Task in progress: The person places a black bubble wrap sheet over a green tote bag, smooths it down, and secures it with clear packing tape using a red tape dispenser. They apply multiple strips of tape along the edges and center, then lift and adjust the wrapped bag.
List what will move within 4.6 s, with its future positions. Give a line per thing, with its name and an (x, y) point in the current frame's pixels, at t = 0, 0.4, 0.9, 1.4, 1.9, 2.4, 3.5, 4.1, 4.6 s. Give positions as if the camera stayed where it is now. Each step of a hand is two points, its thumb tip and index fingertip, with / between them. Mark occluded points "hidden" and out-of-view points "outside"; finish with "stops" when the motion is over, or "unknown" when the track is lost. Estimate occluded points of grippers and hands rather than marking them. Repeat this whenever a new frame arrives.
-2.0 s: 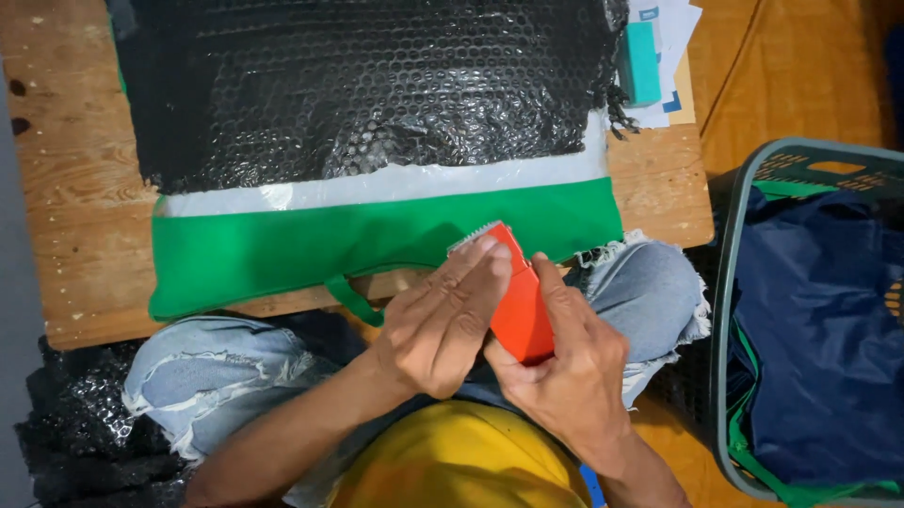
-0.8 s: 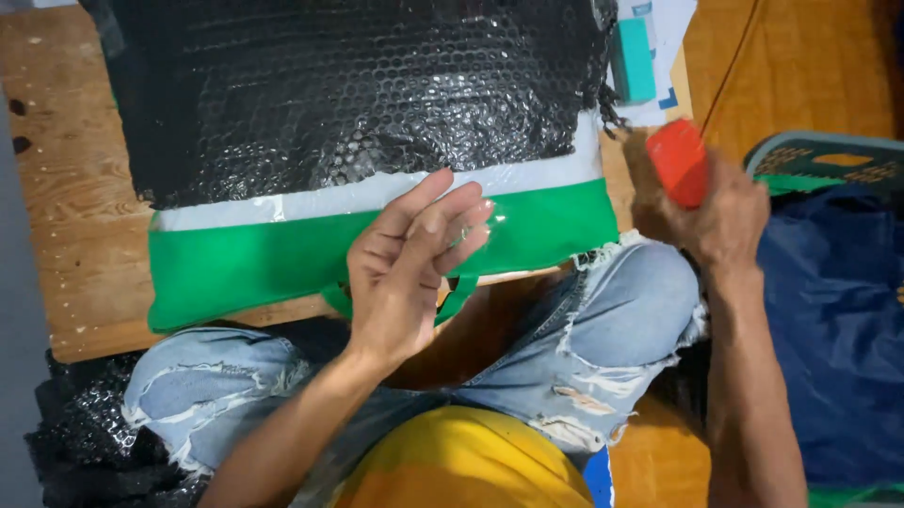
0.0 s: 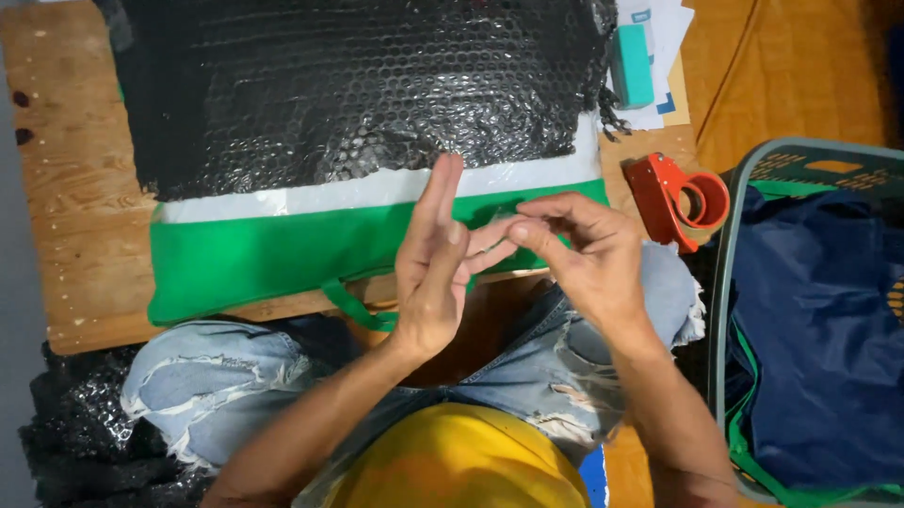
strip of clear tape: (506, 226) (499, 243) (654, 252) (586, 155) (577, 154) (571, 155) (562, 149) hidden hidden
left hand: (458, 229)/(438, 162) (459, 235)/(447, 175) (505, 206)/(470, 128) (568, 186)/(563, 143) (559, 178)/(560, 145) (549, 188)/(558, 141) (533, 196)/(556, 144) (538, 189)/(544, 158) (546, 198)/(544, 159)
right hand: (514, 231)/(523, 205) (517, 233)/(516, 233) (668, 259)/(688, 267) (603, 171)/(598, 149) (595, 170)/(589, 145) (593, 168)/(585, 148) (555, 163)/(594, 136) (545, 183)/(545, 118) (573, 137)/(637, 127)

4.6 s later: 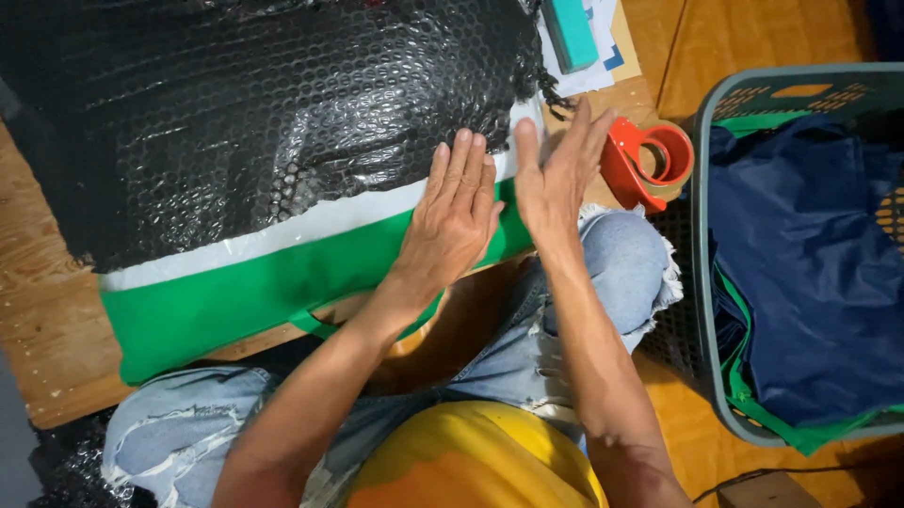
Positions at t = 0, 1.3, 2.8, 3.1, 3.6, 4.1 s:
red tape dispenser: (643, 161) (643, 161) (685, 158) (533, 291) (466, 324) (444, 339)
left hand: (500, 196)/(489, 158) (480, 194)/(487, 158) (462, 273)/(453, 223) (400, 260)/(455, 233) (407, 295)/(416, 276) (399, 302)/(399, 275)
right hand: (520, 125)/(586, 100) (487, 152)/(523, 120) (672, 198)/(696, 175) (532, 348)/(553, 293) (461, 370)/(490, 334) (443, 386)/(468, 350)

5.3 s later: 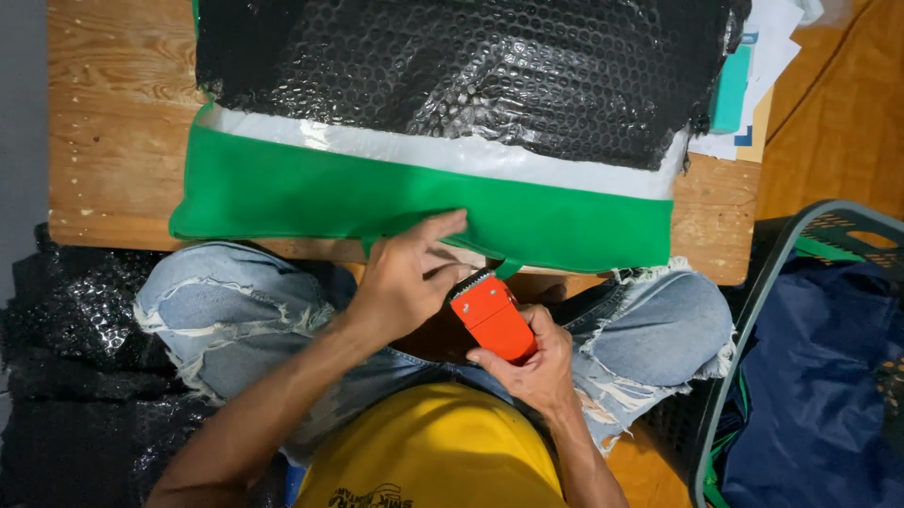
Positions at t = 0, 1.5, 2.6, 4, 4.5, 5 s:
red tape dispenser: (493, 317) (503, 336) (515, 352) (486, 325) (488, 322) (500, 320)
strip of clear tape: (466, 264) (465, 270) (464, 296) (480, 267) (479, 266) (480, 258)
left hand: (467, 273)/(466, 211) (453, 244)/(447, 184) (438, 264)/(483, 269) (475, 247)/(482, 251) (472, 251)/(476, 238) (500, 284)/(518, 275)
right hand: (476, 353)/(513, 335) (504, 373)/(527, 341) (520, 396)/(537, 360) (482, 367)/(520, 292) (486, 361)/(514, 290) (498, 350)/(518, 275)

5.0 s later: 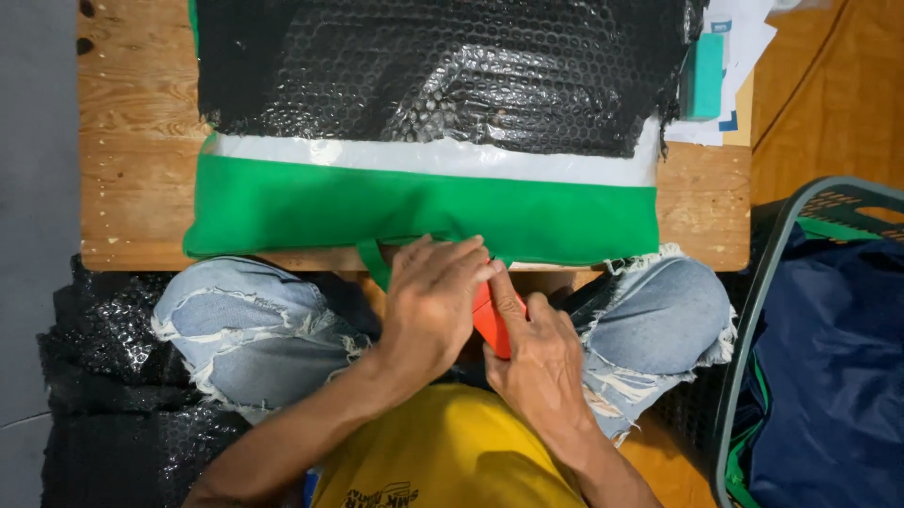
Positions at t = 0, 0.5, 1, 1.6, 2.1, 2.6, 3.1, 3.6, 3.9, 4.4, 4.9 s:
red tape dispenser: (490, 313) (626, 244) (702, 187) (700, 217) stops
strip of clear tape: (459, 250) (453, 237) (446, 219) (353, 246) (325, 195) (223, 86) (232, 106) (236, 110) (239, 115) (245, 116) (230, 120)
left hand: (477, 272)/(494, 263) (519, 287)/(506, 225) (323, 252)/(459, 203) (234, 287)/(346, 215) (140, 122)/(178, 148) (218, 92)/(214, 78) (227, 98)/(220, 76) (229, 104)/(219, 86) (232, 105)/(222, 88) (246, 107)/(218, 98) (251, 106)/(222, 101)
right hand: (492, 344)/(501, 266) (607, 278)/(679, 212) (700, 207)/(744, 158) (373, 239)/(379, 262) (351, 178)/(361, 200) (233, 78)/(256, 86) (219, 90)/(242, 106) (236, 91)/(264, 99) (239, 116)/(265, 105) (253, 131)/(265, 103) (207, 145)/(181, 92)

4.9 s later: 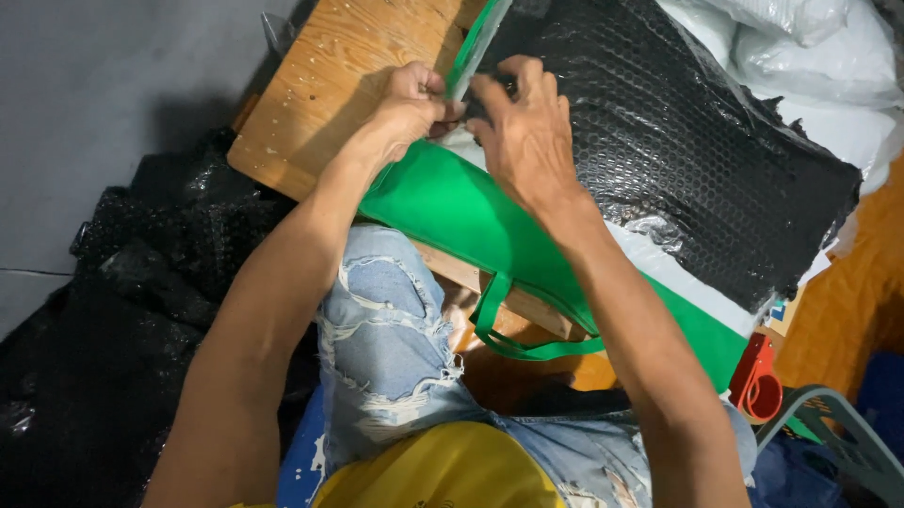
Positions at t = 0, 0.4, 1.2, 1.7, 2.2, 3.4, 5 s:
black bubble wrap sheet: (657, 152) (657, 152) (657, 152) (657, 152) (657, 152) (657, 152) (699, 86)
green tote bag: (530, 243) (530, 243) (530, 243) (530, 243) (530, 243) (530, 243) (621, 183)
left hand: (465, 107)/(440, 87) (455, 104)/(440, 87) (457, 100)/(436, 88) (488, 97)/(442, 62) (472, 132)/(439, 92) (443, 84)/(442, 28) unknown
right hand: (466, 135)/(477, 84) (414, 214)/(456, 113) (455, 184)/(502, 132) (452, 185)/(503, 103) (453, 184)/(505, 106) (548, 146)/(599, 76) outside

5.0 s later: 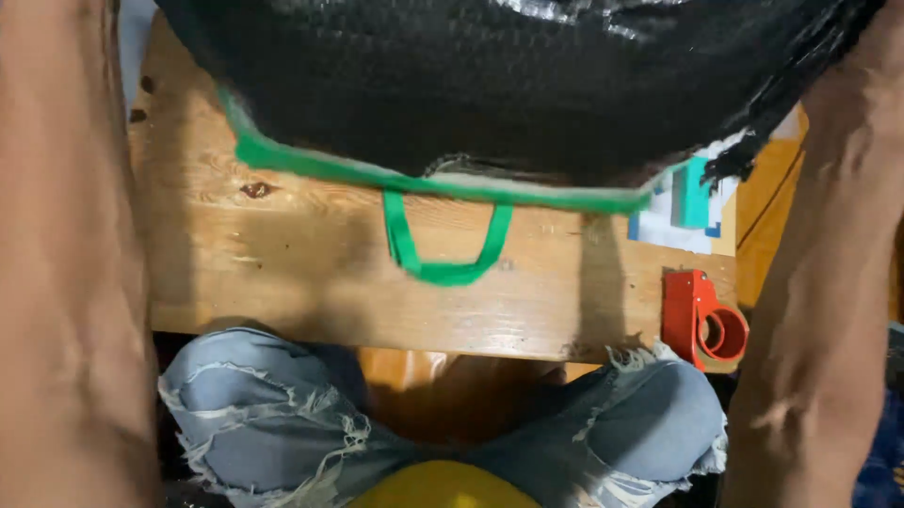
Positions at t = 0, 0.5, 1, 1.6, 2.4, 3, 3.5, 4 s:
black bubble wrap sheet: (487, 63) (466, 135) (445, 223) (434, 210) (428, 210) (405, 197) (409, 203) (411, 191)
green tote bag: (445, 189) (429, 350) (62, 386) (193, 85) (118, 271) stops
right hand: (784, 0)/outside (822, 215)/(845, 171) (640, 386)/(673, 337) (652, 392)/(626, 292) (706, 176)/(640, 124) (619, 147)/(623, 130) (538, 120)/(546, 102) (668, 15)/(709, 39)

